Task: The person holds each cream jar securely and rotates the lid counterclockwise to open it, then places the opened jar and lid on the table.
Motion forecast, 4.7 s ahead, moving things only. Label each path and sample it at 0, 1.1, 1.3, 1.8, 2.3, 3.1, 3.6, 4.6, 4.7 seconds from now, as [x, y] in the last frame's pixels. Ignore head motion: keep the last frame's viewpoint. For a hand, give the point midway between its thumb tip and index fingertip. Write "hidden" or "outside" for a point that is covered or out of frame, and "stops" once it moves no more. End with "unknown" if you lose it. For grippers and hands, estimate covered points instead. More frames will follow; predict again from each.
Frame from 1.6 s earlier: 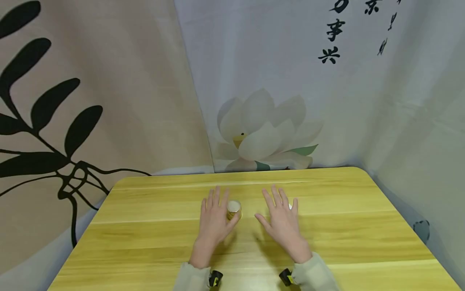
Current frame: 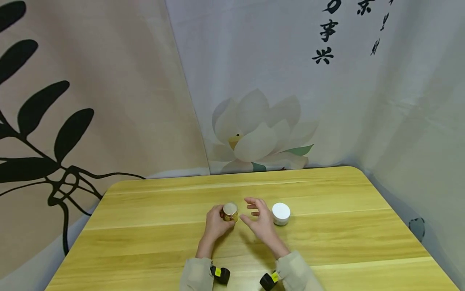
gold cream jar body: [230, 217] [237, 207] [241, 206] [245, 206] [248, 207] stops
gold lid with white lining: [230, 209] [238, 197] [241, 195] [247, 196] [249, 197] [251, 200] stops
left hand: [227, 216] [236, 206] [238, 204] [243, 205] [246, 207] stops
right hand: [238, 208] [238, 197] [237, 196] [240, 198] [241, 198] [244, 197] stops

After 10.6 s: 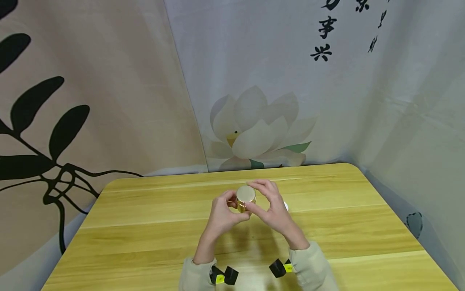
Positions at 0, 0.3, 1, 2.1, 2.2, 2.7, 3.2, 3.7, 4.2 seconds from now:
gold lid with white lining: [246, 195] [247, 196] [246, 196] [257, 192] [259, 191] [274, 196] [287, 200] [298, 205] [304, 209]
right hand: [242, 193] [242, 196] [240, 196] [249, 192] [253, 192] [266, 196] [283, 200] [289, 204] [297, 210]

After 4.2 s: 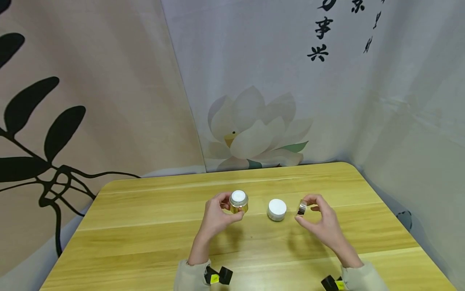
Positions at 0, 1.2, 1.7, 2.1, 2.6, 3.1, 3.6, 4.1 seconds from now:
gold cream jar body: [238, 202] [238, 203] [238, 203] [238, 202] [236, 202] [233, 201] [225, 200] [220, 202]
gold lid with white lining: [302, 208] [308, 227] [308, 230] [308, 233] stops
left hand: [236, 206] [236, 205] [235, 205] [236, 205] [234, 205] [231, 203] [222, 203] [217, 204]
right hand: [295, 209] [299, 226] [299, 231] [298, 234] [298, 237] stops

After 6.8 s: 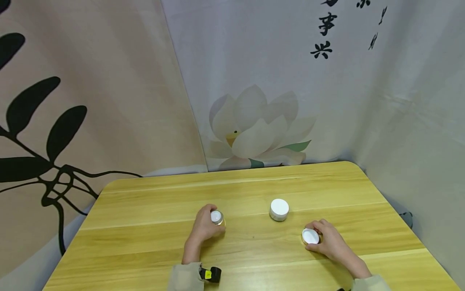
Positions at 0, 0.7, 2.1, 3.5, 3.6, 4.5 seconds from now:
cream jar with white lid: [279, 209] [279, 209] [279, 209] [278, 210] [278, 210] [272, 199]
left hand: [217, 219] [236, 207] [272, 210] [274, 211] [273, 210] [268, 200]

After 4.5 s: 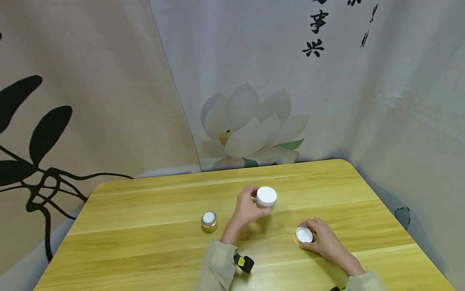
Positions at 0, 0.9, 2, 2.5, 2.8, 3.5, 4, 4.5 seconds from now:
cream jar with white lid: [266, 199] [255, 181] [246, 174] [246, 175] stops
left hand: [262, 200] [250, 183] [242, 177] [242, 178] [241, 177] [241, 178] [243, 179] [244, 180]
right hand: [295, 237] [295, 237] [294, 234] [288, 217] [283, 210] [269, 194] [259, 179] [245, 177]

